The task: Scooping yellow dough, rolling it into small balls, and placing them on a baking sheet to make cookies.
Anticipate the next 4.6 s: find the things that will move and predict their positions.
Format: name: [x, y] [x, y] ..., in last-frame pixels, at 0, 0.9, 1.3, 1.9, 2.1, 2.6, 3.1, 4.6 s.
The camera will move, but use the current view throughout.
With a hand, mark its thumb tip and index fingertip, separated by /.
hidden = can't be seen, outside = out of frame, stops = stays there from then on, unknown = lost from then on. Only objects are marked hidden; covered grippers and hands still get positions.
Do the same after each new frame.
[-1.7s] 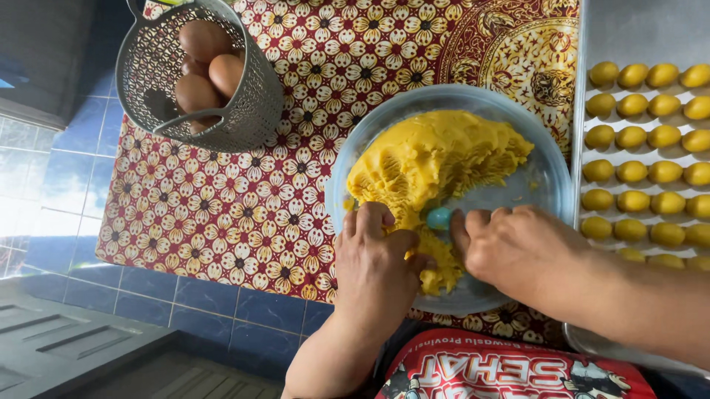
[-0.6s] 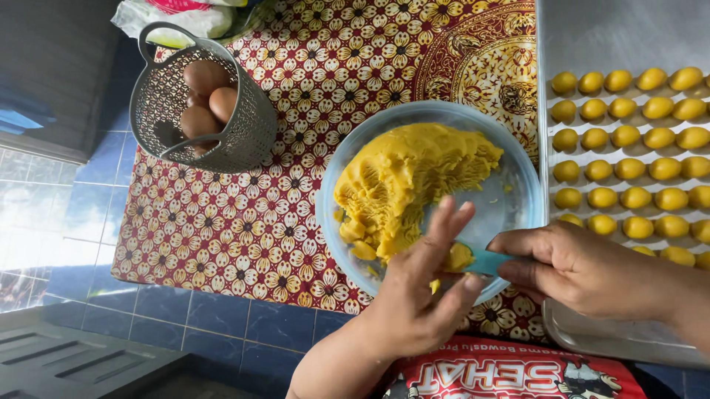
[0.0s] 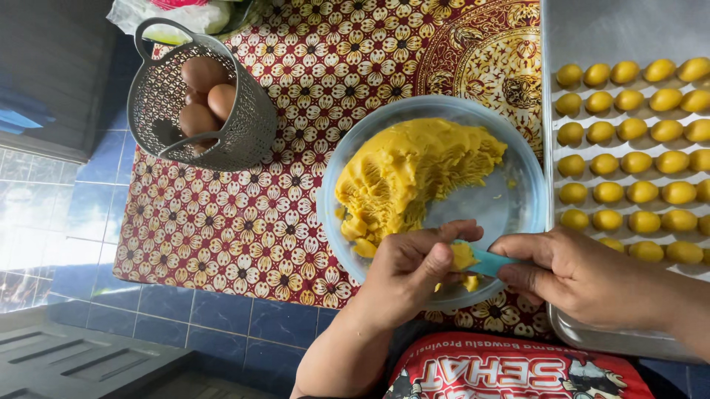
teal measuring spoon: [486, 262] [493, 275] [479, 240] [475, 248] stops
small yellow dough ball: [460, 256] [458, 263] [490, 269] [549, 281] [572, 285] hidden hidden hidden
left hand: [458, 258]/[477, 250] [482, 269]/[484, 251] [469, 241]/[473, 211] [462, 220]/[499, 222] [554, 240]/[618, 199] [673, 331]/outside [705, 373]/outside [615, 219]/outside
right hand: [498, 273]/[498, 292] [507, 287]/[489, 286] [535, 278]/[502, 258] [533, 243]/[532, 220] [705, 353]/[654, 191] outside outside outside/[685, 308]

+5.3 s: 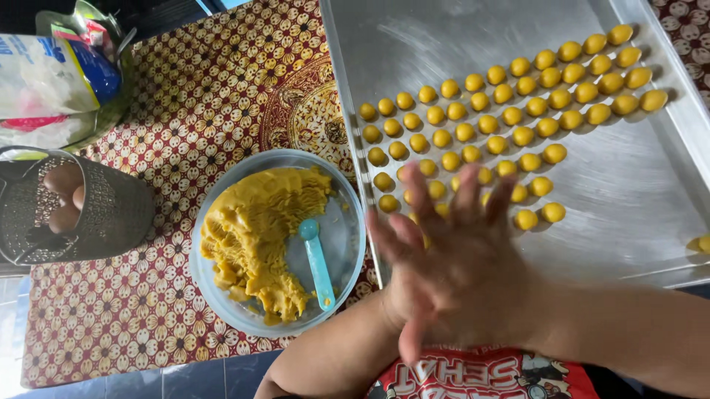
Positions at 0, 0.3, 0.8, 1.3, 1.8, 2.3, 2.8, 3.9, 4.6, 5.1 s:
small yellow dough ball: hidden [465, 261] [459, 267] [454, 272] [449, 276] [454, 270] [491, 258] [588, 141] stops
left hand: [400, 277]/[411, 186] [375, 215]/[484, 182] [374, 204]/[481, 174] [378, 213]/[470, 183] [376, 205]/[472, 164] [415, 221]/[472, 180] [434, 195]/[499, 170] [584, 228]/[602, 137] [599, 229]/[592, 137] [597, 229]/[590, 137]
right hand: [418, 354]/[378, 235] [443, 311]/[414, 180] [422, 345]/[386, 215] [406, 396]/[352, 274] [465, 313]/[402, 180] [471, 286]/[461, 251] [491, 274]/[482, 240] [575, 157]/[589, 134] [585, 160]/[587, 131] [584, 158]/[586, 137]

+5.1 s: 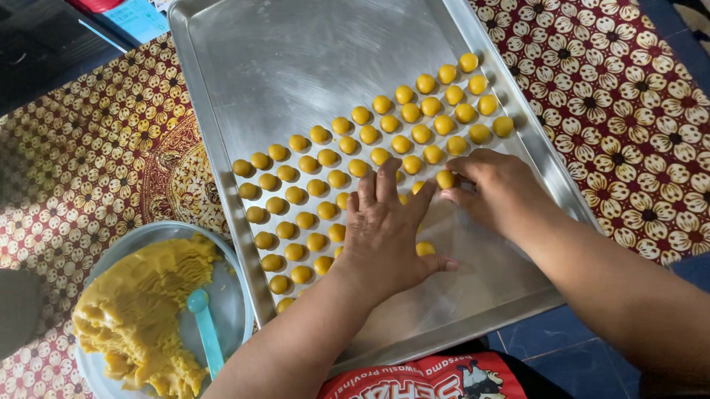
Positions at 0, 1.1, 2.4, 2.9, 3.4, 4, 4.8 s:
teal measuring spoon: [206, 331] [206, 331] [183, 364] [210, 348] [216, 339] [226, 358] [229, 347]
small yellow dough ball: hidden hidden hidden hidden [196, 346] [154, 382] [161, 365]
left hand: [457, 271]/[435, 183] [154, 367]/[146, 340] [131, 388]/[95, 363] [129, 387]/[93, 362] [102, 395]/[65, 363] outside/[106, 372] outside/[110, 366]
right hand: [446, 195]/[444, 174] [419, 207]/[414, 188] [209, 358]/[172, 353] [233, 346]/[201, 332] [212, 345]/[229, 360] [215, 365]/[230, 387] [215, 353]/[218, 369]

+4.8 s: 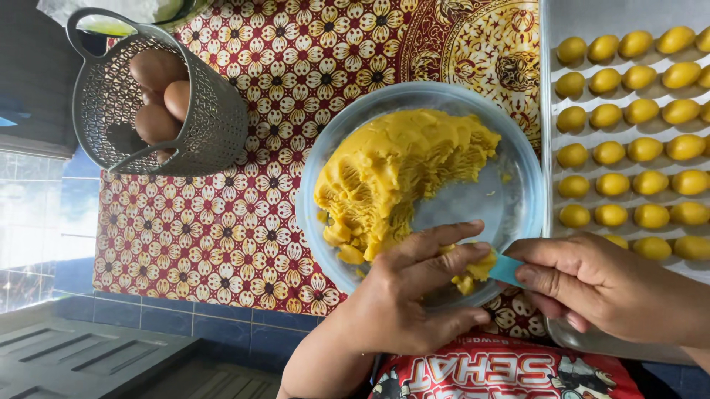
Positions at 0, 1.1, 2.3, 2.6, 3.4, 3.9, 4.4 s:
teal measuring spoon: [507, 270] [504, 272] [491, 281] [482, 208] [469, 246] stops
small yellow dough ball: [476, 266] [473, 275] [459, 275] hidden hidden hidden hidden
left hand: [488, 318]/[484, 250] [492, 298]/[502, 251] [478, 285]/[491, 262] [451, 246]/[448, 204] [551, 200]/[707, 164] outside outside
right hand: [518, 275]/[495, 291] [514, 281]/[481, 267] [509, 303]/[536, 313] [539, 267]/[509, 234] outside/[605, 294] outside outside

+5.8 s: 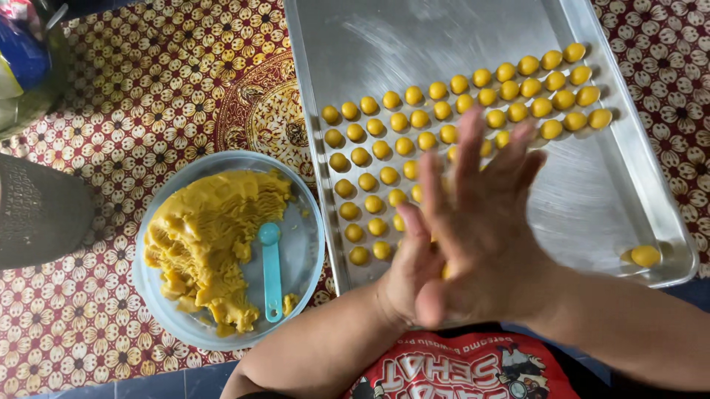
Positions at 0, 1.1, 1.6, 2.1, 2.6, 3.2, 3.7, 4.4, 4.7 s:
small yellow dough ball: [446, 269] [460, 259] [441, 273] [423, 286] [450, 255] [441, 255] [434, 255] [442, 253] [461, 267]
left hand: [398, 208]/[503, 201] [368, 195]/[493, 164] [364, 188]/[478, 159] [357, 230]/[413, 179] [365, 201]/[473, 161] [372, 265]/[381, 160] [361, 191]/[438, 150] [383, 189]/[465, 162] [386, 207]/[463, 170]
right hand: [431, 320]/[430, 170] [437, 315]/[424, 173] [406, 352]/[360, 220] [431, 270]/[429, 149] [432, 290]/[418, 165] [435, 284]/[422, 162] [435, 297]/[389, 166] [463, 274]/[468, 225] [453, 296]/[449, 246]

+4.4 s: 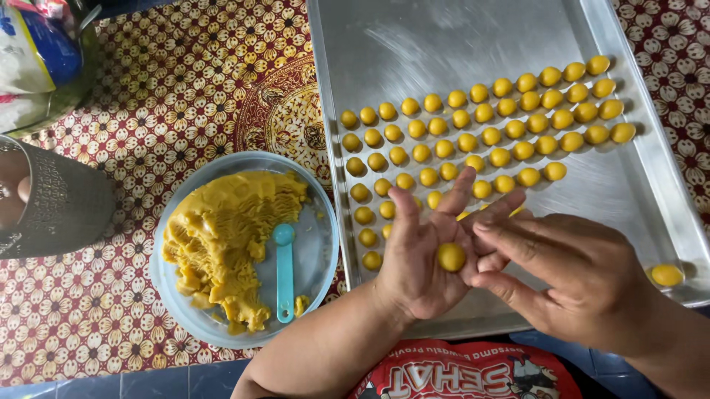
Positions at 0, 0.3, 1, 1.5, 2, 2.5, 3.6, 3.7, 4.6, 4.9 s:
teal measuring spoon: [284, 273] [284, 273] [284, 273] [284, 273] [284, 273] [284, 273] [284, 273] [284, 273] [271, 220] [284, 259]
small yellow dough ball: [450, 257] [470, 271] [545, 239] [584, 159] [577, 162] [575, 163] hidden hidden hidden hidden
left hand: [394, 191]/[477, 167] [397, 208]/[475, 175] [491, 223]/[498, 205] [537, 174]/[581, 153] [551, 170]/[576, 160] [549, 170]/[576, 157] [415, 229]/[422, 208] [356, 239]/[362, 224] [206, 308]/[181, 292] [201, 308]/[188, 281]
right hand: [472, 278]/[479, 229] [461, 300]/[459, 249] [539, 263]/[539, 220] [582, 172]/[591, 145] [578, 173]/[580, 150] [587, 179]/[592, 159] unknown

